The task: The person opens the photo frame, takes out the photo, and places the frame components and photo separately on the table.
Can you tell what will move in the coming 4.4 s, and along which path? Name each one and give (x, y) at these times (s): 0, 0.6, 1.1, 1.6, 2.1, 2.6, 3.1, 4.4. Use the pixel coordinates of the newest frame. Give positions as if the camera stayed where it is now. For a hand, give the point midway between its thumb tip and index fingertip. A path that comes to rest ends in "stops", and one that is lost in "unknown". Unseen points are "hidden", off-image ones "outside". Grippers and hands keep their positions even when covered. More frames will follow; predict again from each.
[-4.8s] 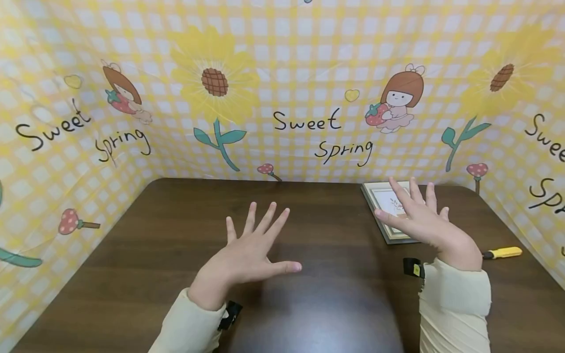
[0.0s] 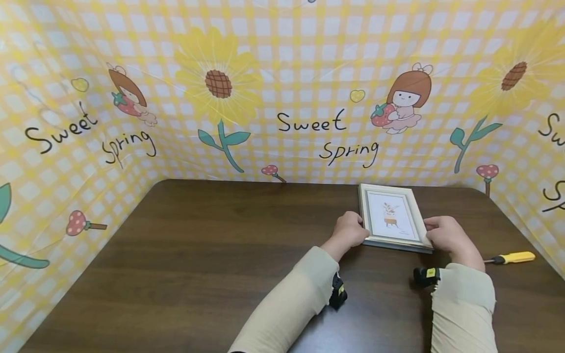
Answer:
photo frame: (392, 217) (381, 217) (358, 216) (344, 215) (333, 217) (324, 220) stops
left hand: (354, 233) (342, 234) (324, 234) (310, 234) (297, 233) (286, 235) (281, 225) (284, 229)
right hand: (416, 228) (404, 227) (380, 227) (368, 230) (356, 232) (342, 232) (349, 217) (335, 221)

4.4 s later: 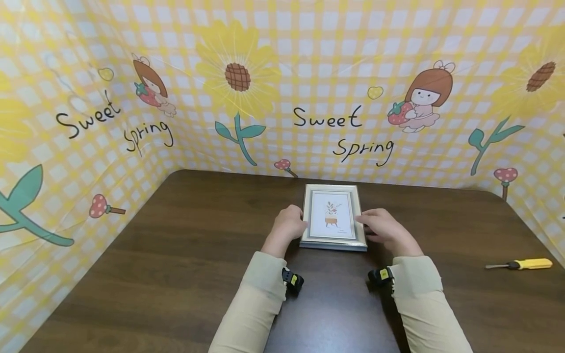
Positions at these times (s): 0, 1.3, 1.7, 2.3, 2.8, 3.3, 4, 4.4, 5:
photo frame: (333, 216) (334, 214) (334, 214) (333, 213) (335, 212) (338, 210) (340, 208) stops
left hand: (295, 223) (294, 223) (294, 222) (294, 223) (295, 224) (298, 227) (303, 228) (313, 211) (320, 200)
right hand: (346, 218) (349, 213) (350, 212) (348, 209) (347, 205) (351, 201) (351, 196) (349, 195) (351, 185)

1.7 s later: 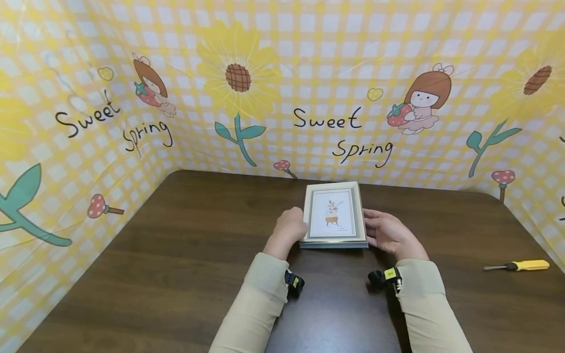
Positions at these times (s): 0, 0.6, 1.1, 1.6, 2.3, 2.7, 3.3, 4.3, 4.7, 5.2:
photo frame: (334, 215) (333, 214) (334, 212) (337, 210) (339, 209) (339, 209) (337, 206) (334, 205) stops
left hand: (294, 223) (293, 223) (295, 225) (298, 227) (302, 229) (313, 212) (320, 201) (329, 202) stops
right hand: (349, 213) (348, 210) (347, 206) (350, 202) (351, 197) (349, 196) (350, 186) (344, 185) (343, 185) (339, 185)

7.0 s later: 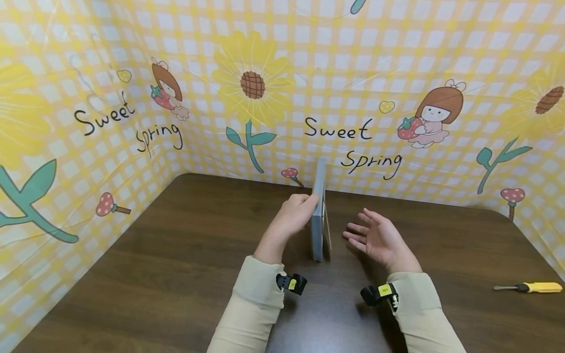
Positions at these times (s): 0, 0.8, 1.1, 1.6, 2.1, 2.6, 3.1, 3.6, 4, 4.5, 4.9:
photo frame: (320, 210) (315, 209) (315, 209) (312, 210) (308, 214) (310, 216) (313, 219) (317, 220) (320, 220) (324, 226) (328, 227)
left hand: (307, 205) (299, 204) (296, 204) (287, 205) (279, 207) (277, 212) (276, 213) (280, 212) (282, 217) (288, 226) (291, 229)
right hand: (352, 210) (340, 213) (337, 214) (330, 216) (323, 223) (322, 228) (326, 229) (328, 229) (333, 228) (341, 233) (345, 234)

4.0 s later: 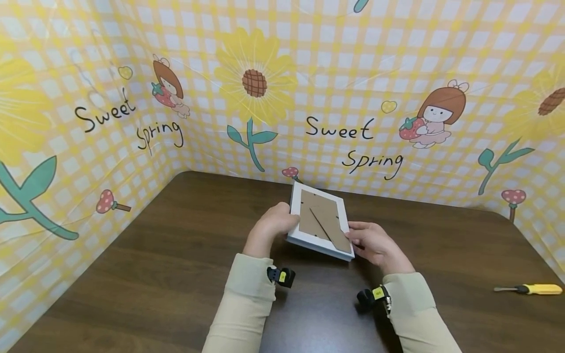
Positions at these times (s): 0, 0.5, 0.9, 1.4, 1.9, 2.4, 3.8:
photo frame: (320, 220) (324, 225) (328, 227) (330, 230) (331, 233) stops
left hand: (283, 217) (288, 225) (291, 228) (292, 234) (293, 239) (296, 240) (294, 234)
right hand: (334, 228) (341, 232) (345, 233) (347, 235) (349, 237) (351, 239) unknown

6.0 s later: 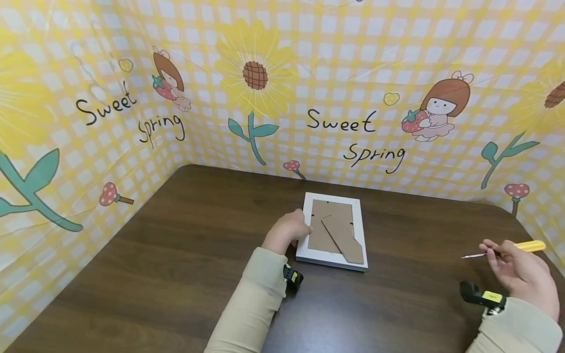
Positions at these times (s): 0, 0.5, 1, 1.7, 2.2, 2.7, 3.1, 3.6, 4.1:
yellow-handled screwdriver: hidden (477, 223) (444, 212) (417, 206) (400, 213) (377, 212) (354, 210) (350, 213) (345, 214)

